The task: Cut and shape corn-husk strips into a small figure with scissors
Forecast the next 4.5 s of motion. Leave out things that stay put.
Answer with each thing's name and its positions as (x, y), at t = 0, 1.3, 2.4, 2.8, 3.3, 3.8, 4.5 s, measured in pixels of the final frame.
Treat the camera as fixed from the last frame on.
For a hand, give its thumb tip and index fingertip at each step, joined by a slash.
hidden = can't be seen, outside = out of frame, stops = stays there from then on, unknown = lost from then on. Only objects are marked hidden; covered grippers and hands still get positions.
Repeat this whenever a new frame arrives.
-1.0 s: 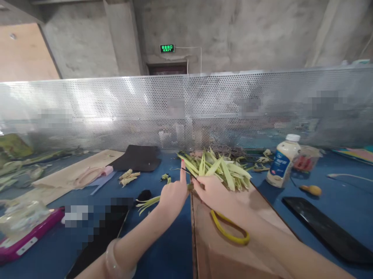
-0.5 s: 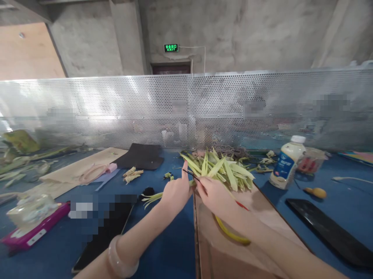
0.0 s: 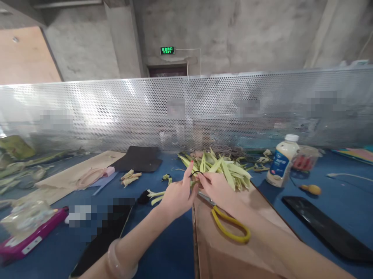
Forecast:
small bundle of corn-husk strips: (159, 197) (163, 207) (163, 208) (165, 207) (165, 206) (165, 211) (203, 190)
thin black tie: (196, 174) (198, 194) (230, 177) (221, 181) (210, 186) (200, 191) (204, 185)
left hand: (195, 185)/(193, 174) (197, 191)/(201, 185) (192, 195)/(203, 179) (195, 197)/(200, 174) (196, 198)/(206, 187) (196, 190)/(199, 183) (200, 185)/(203, 185)
right hand: (200, 174)/(199, 185) (204, 191)/(195, 180) (221, 177)/(223, 194) (206, 201)/(222, 217) (204, 197)/(218, 211) (203, 191)/(203, 206) (209, 189)/(208, 199)

